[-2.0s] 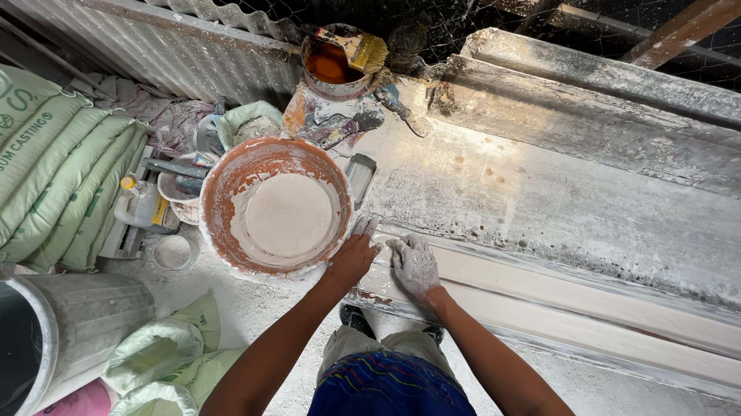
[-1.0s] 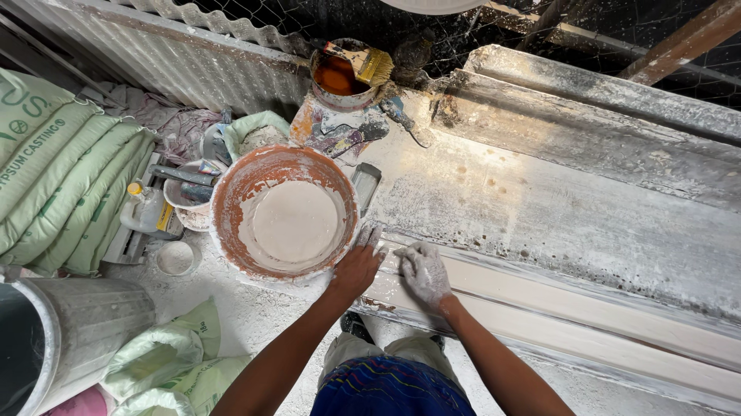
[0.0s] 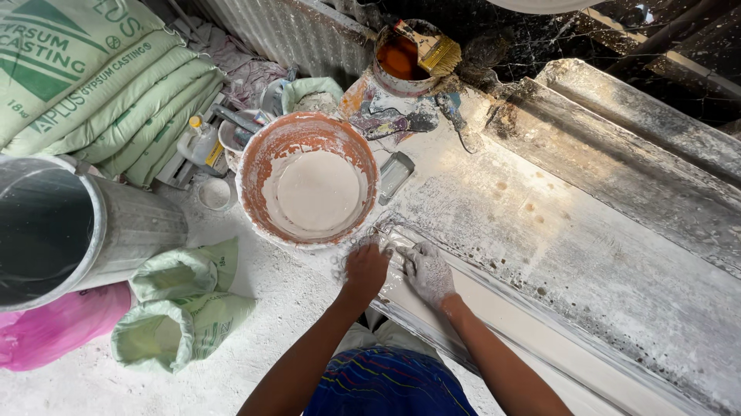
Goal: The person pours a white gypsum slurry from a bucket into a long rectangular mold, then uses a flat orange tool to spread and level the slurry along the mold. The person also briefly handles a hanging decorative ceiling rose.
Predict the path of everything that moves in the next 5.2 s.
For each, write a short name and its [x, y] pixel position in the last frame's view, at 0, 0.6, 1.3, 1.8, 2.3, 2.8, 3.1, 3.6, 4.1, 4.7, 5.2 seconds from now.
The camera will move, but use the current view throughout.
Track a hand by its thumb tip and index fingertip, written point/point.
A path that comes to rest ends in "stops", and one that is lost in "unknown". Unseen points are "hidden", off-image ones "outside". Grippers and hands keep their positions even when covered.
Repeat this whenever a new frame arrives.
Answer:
orange plastic bucket: [308, 180] [308, 180] [308, 180] [308, 180] [308, 180] [294, 199] [306, 203] [291, 198] [294, 201] [284, 223] [286, 217]
left hand: [387, 259]/[381, 263] [381, 259]/[382, 258] [378, 257]/[379, 255] [382, 254]/[380, 252] [386, 254]/[379, 251] [250, 230]/[245, 208] [249, 196]/[241, 180] [235, 194]/[230, 176] [234, 203]/[238, 191] [221, 226]/[227, 216] [222, 216]/[228, 210]
right hand: [410, 264]/[405, 249] [406, 268]/[399, 253] [392, 255]/[391, 240] [398, 264]/[394, 247] [399, 263]/[399, 246] [307, 219]/[314, 199] [305, 218]/[320, 210] [325, 217]/[327, 216] [311, 237]/[316, 235] [287, 224]/[302, 211] [318, 251]/[323, 232]

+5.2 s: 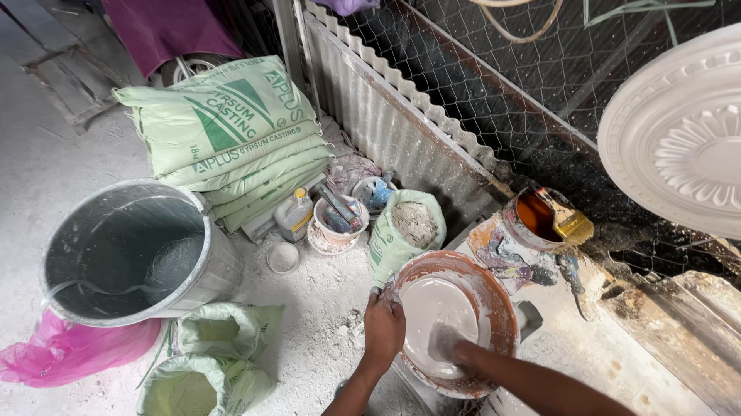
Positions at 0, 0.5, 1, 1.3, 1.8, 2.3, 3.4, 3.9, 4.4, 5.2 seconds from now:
orange plastic bucket: [453, 322] [445, 321] [445, 313] [445, 324] [442, 321] [446, 326] [441, 323] [437, 323] [439, 329] [442, 333]
left hand: [395, 303]/[395, 296] [389, 302]/[389, 298] [389, 299]/[388, 285] [391, 302]/[389, 281] [386, 302]/[383, 283] [386, 302]/[390, 284] [382, 302]/[385, 285] [377, 302]/[379, 283] [378, 308]/[380, 286] [384, 311]/[386, 294]
right hand: [424, 351]/[428, 331] [417, 325]/[422, 316] [430, 339]/[434, 330] [421, 326]/[419, 309] [407, 330]/[411, 328] [442, 342]/[444, 326] [413, 349]/[419, 351] [399, 318]/[404, 318] [417, 307]/[421, 314] [400, 309]/[405, 308]

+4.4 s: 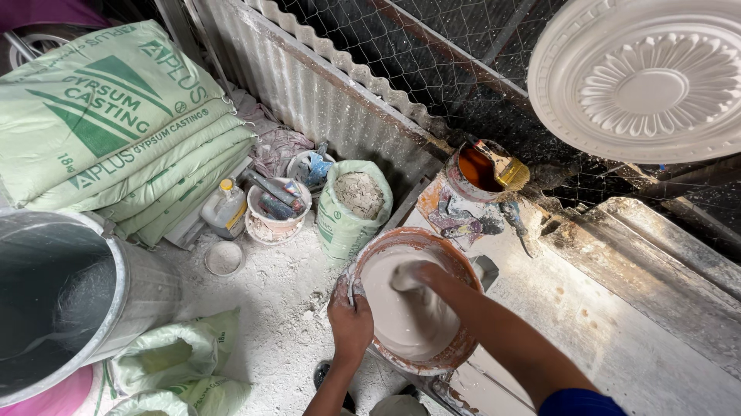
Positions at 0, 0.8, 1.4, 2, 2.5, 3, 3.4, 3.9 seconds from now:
orange plastic bucket: [418, 300] [423, 304] [425, 316] [415, 305] stops
left hand: [357, 296]/[356, 273] [364, 297]/[363, 279] [365, 310]/[363, 292] [357, 297]/[356, 279] [357, 294]/[355, 277] [359, 294]/[359, 277] stops
right hand: [394, 281]/[398, 287] [377, 284]/[381, 282] [395, 287]/[394, 278] [411, 329]/[419, 328] [397, 326]/[396, 314] [401, 296]/[402, 294] [416, 311]/[416, 306] [405, 328]/[409, 323]

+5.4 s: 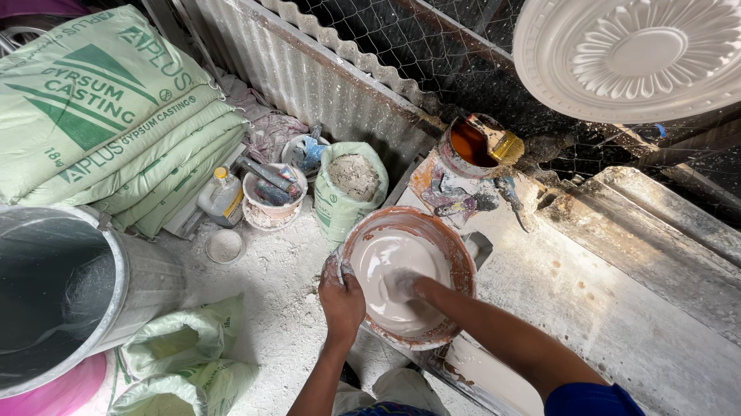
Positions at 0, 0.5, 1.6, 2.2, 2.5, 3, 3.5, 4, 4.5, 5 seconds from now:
left hand: [346, 272]/[346, 255] [349, 273]/[348, 254] [352, 275]/[349, 257] [350, 273]/[348, 258] [351, 273]/[346, 256] [351, 282]/[344, 264] [350, 279]/[344, 258] [347, 270]/[344, 252] [345, 268]/[331, 244] [350, 240]/[333, 238]
right hand: [397, 293]/[397, 289] [415, 294]/[418, 292] [406, 305]/[409, 300] [402, 302]/[406, 298] [378, 284]/[383, 280] [386, 265]/[392, 261] [411, 301]/[420, 298] [405, 237]/[401, 247] [422, 264]/[418, 260] [469, 257]/[475, 266]

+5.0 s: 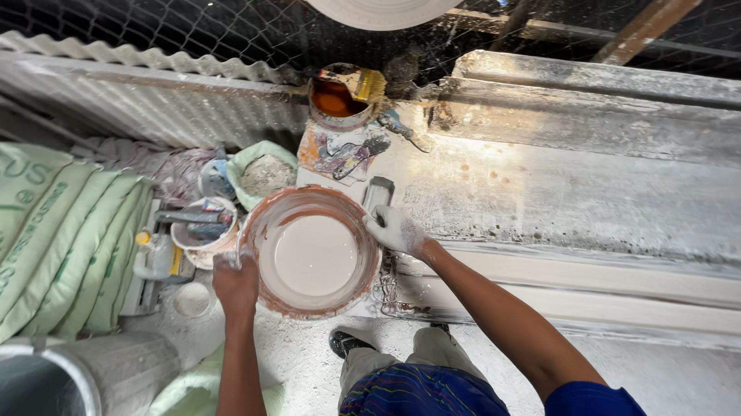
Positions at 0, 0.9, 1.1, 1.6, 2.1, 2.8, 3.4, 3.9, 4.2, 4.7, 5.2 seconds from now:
orange plastic bucket: [310, 252] [322, 245] [325, 247] [326, 249] [327, 246] [328, 243] [335, 244] [347, 241] [361, 235] [382, 237] [405, 241]
left hand: [245, 254]/[233, 258] [264, 257]/[254, 255] [268, 261]/[258, 258] [273, 264]/[264, 258] [273, 256]/[266, 252] [281, 250]/[275, 246] [295, 250]/[288, 244] [312, 244]/[306, 243] [326, 237]/[320, 230] [356, 240]/[350, 236] [386, 246]/[382, 247]
right hand: [364, 219]/[378, 224] [371, 220]/[374, 229] [374, 220]/[371, 227] [375, 221]/[376, 230] [375, 220]/[378, 231] [371, 226]/[375, 238] [374, 224]/[375, 236] [387, 222]/[391, 236] [400, 218]/[402, 232] [420, 219]/[422, 234] [438, 220]/[440, 235]

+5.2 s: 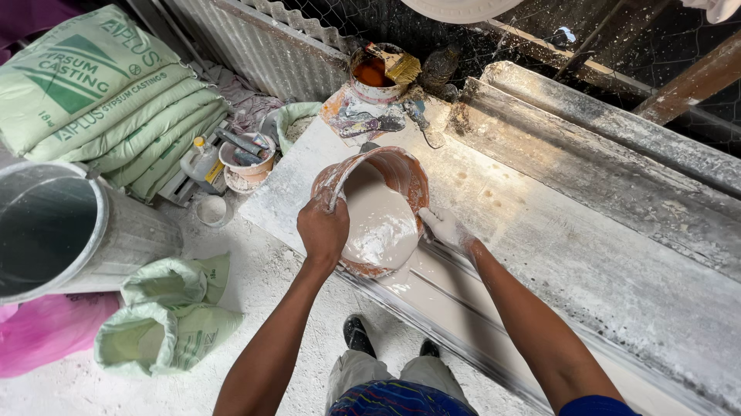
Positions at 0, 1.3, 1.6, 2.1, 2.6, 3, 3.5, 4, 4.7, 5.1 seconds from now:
orange plastic bucket: [372, 210] [501, 313] [550, 353] outside outside outside outside outside outside outside
left hand: [338, 197]/[335, 197] [490, 327]/[486, 322] [544, 371]/[540, 365] outside outside outside outside outside outside outside
right hand: [421, 210]/[420, 226] [531, 294]/[527, 306] [580, 333]/[573, 343] [674, 407]/outside outside outside outside outside outside outside

